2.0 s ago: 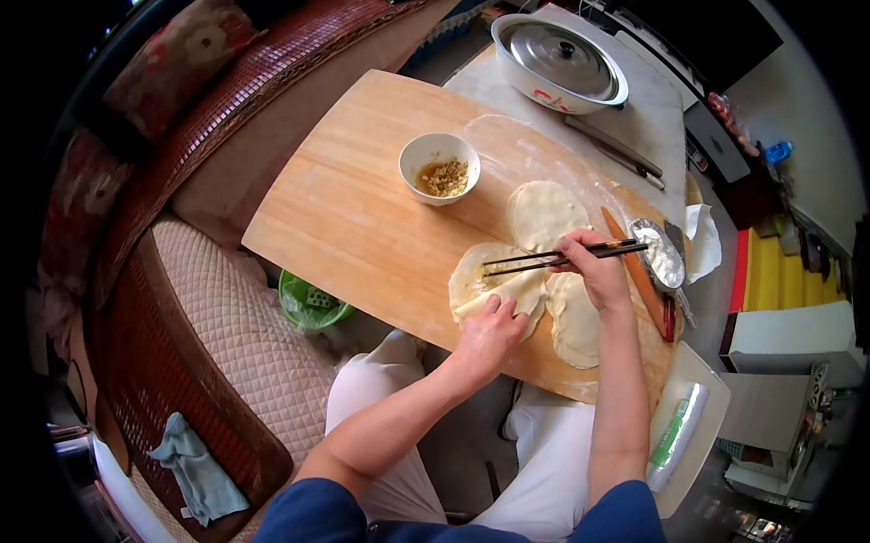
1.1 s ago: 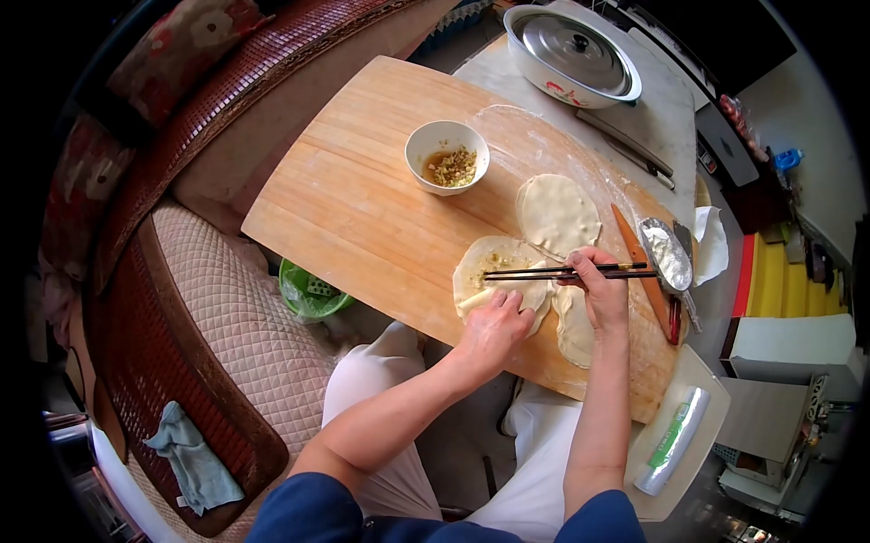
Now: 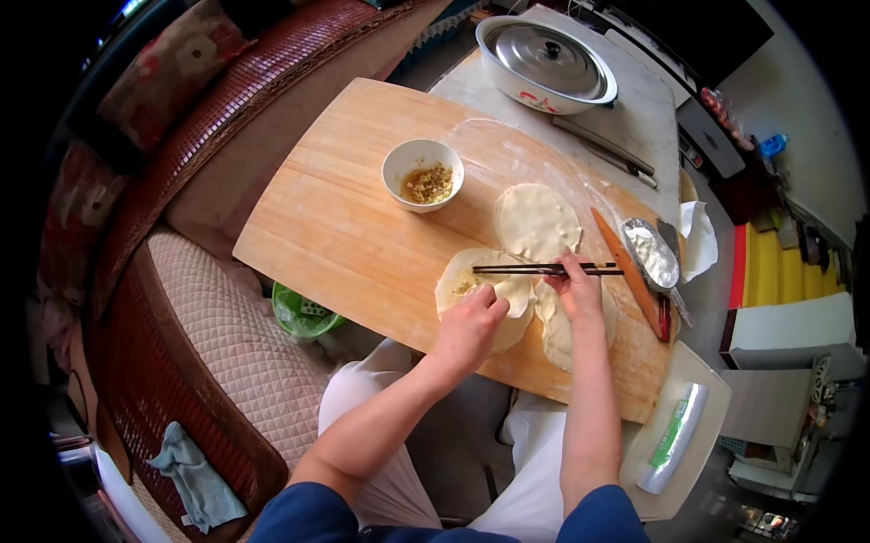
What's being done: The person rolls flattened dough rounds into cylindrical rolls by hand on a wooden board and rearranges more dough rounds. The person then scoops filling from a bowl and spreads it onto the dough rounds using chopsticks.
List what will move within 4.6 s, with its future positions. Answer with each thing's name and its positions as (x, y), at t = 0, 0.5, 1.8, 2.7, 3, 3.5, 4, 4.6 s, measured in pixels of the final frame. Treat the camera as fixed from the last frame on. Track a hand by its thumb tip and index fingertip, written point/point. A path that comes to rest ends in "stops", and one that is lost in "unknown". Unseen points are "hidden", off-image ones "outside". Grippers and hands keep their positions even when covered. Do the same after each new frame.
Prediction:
pair of black chopsticks: (546, 269) (566, 268) (508, 190) (432, 168) stops
left hand: (492, 315)/(493, 315) (482, 291)/(484, 289) (461, 252)/(458, 247) (463, 254)/(462, 242) (463, 252)/(462, 250) (465, 257)/(465, 251) stops
right hand: (566, 249)/(560, 256) (588, 246)/(581, 255) (512, 163)/(505, 178) (426, 176)/(426, 178) (450, 176)/(432, 162) (514, 271)/(514, 254) (504, 262)/(505, 254) (503, 269)/(506, 263)

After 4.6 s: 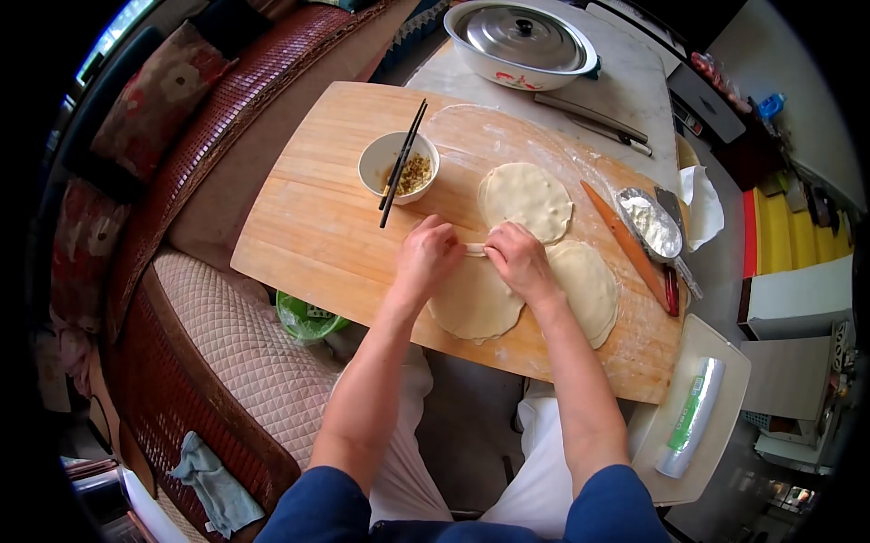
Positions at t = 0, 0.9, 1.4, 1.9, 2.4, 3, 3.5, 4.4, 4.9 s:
left hand: (454, 246)/(454, 241) (457, 263)/(457, 258) (457, 269)/(457, 267) (451, 279)/(449, 269) (450, 266)/(445, 258) (443, 265)/(441, 257) stops
right hand: (488, 252)/(491, 245) (495, 265)/(495, 253) (498, 277)/(498, 268) (502, 285)/(506, 271) (506, 283)/(503, 267) (464, 345)/(458, 322) (443, 332)/(436, 307) (505, 341)/(497, 324) (524, 333)/(518, 314)

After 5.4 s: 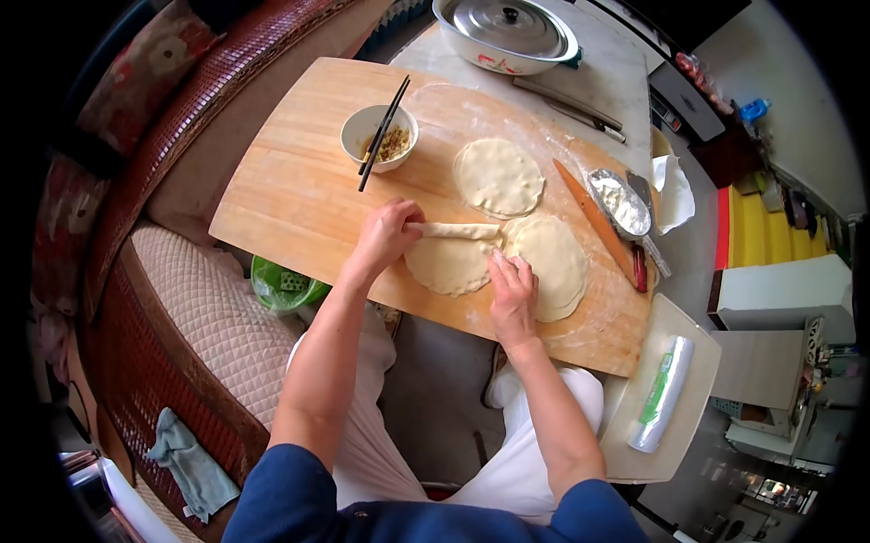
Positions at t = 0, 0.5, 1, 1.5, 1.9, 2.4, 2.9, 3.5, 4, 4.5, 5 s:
filled dough round: (450, 254) (455, 254) (450, 261) (453, 267) (452, 276) (454, 285) (458, 254) (489, 227) (482, 225) (471, 229) (475, 237)
left hand: (414, 230)/(417, 220) (416, 230)/(421, 225) (426, 246)/(424, 237) (417, 266)/(416, 251) (416, 277)/(415, 265) (417, 290)/(417, 272) (435, 252)/(431, 235) (458, 203)/(472, 181) (482, 209)/(488, 171) (473, 190)/(460, 182) (453, 169)/(466, 176)
right hand: (498, 280)/(494, 260) (509, 246)/(504, 225) (486, 255)/(486, 247) (483, 268)/(489, 252) (486, 284)/(494, 269) (485, 294)/(488, 273) (477, 281)/(470, 255) (520, 245)/(487, 243) (509, 246)/(475, 248) (470, 252)/(481, 235) (502, 239)/(469, 246)

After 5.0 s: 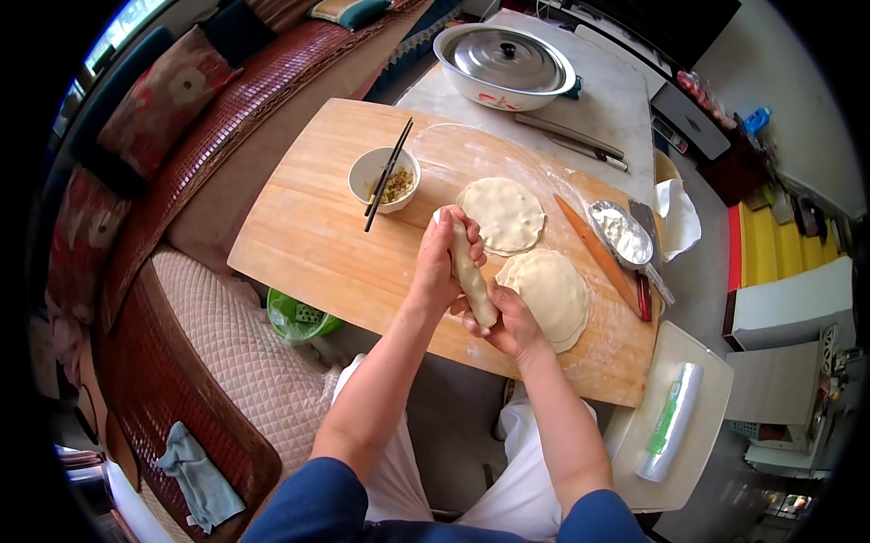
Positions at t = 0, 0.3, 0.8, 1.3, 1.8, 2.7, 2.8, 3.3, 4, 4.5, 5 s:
filled dough round: (469, 274) (465, 269) (455, 273) (459, 273) (452, 270) (440, 281) (441, 279) (442, 283) (430, 282) (435, 284) (444, 286)
left hand: (446, 211)/(459, 217) (437, 219)/(445, 221) (404, 223)/(424, 233) (405, 230)/(419, 237) (397, 237)/(412, 240) (409, 275)/(412, 262) (405, 273)/(406, 261) (416, 269)/(424, 252) (407, 292)/(417, 267) (402, 284)/(404, 263) (433, 289)/(441, 261)
right hand: (495, 276)/(465, 283) (471, 293)/(485, 269) (487, 282)/(474, 276) (481, 301)/(482, 273) (487, 288)/(488, 273) (482, 293)/(483, 290) (485, 293)/(485, 289) (469, 285)/(472, 264) (454, 300)/(449, 276) (465, 293)/(466, 275) (459, 300)/(461, 277)

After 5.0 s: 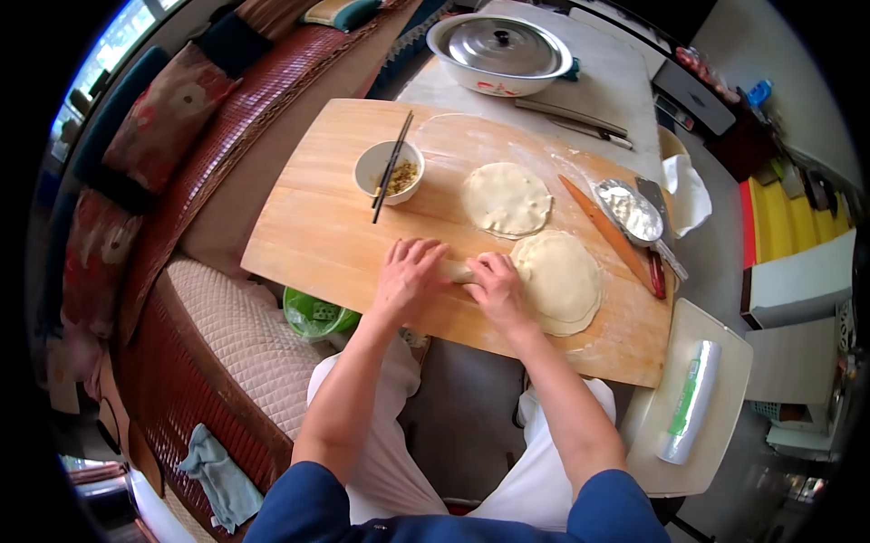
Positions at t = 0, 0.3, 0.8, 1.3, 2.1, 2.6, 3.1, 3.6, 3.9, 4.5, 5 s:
filled dough round: (454, 271) (444, 269) (374, 245) stops
left hand: (443, 276)/(448, 247) (434, 278)/(439, 257) (465, 247)/(462, 216) (482, 177)/(476, 162) (475, 179)/(469, 175) (472, 190)/(468, 170) (483, 180)/(479, 174) (475, 178)/(474, 174) (476, 194)/(470, 184) (474, 188)/(470, 177) (486, 185)/(478, 178)
right hand: (470, 285)/(470, 262) (460, 288)/(461, 264) (518, 273)/(517, 263) (536, 191)/(545, 183) (527, 193)/(536, 183) (536, 190)/(547, 175) (541, 184)/(540, 178) (544, 186)/(541, 178) (543, 188)/(543, 176) (543, 191)/(554, 182) (541, 186)/(546, 183)

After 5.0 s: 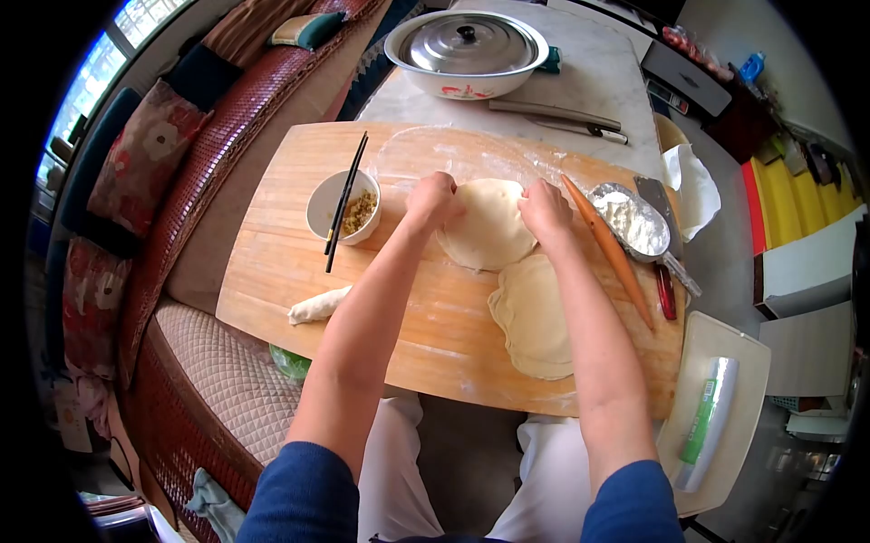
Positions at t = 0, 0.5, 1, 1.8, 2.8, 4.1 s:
filled dough round: (485, 225) (483, 225) (477, 223) (474, 231) (475, 234) (461, 239)
left hand: (458, 208)/(450, 200) (459, 196)/(446, 197) (439, 207)/(434, 202) (471, 190)/(472, 188) (470, 192)/(468, 187) (432, 211)/(438, 203)
right hand: (523, 202)/(529, 197) (510, 197)/(506, 178) (507, 202)/(515, 195) (506, 202)/(506, 201) (506, 205)/(509, 205) (487, 245)/(489, 241)

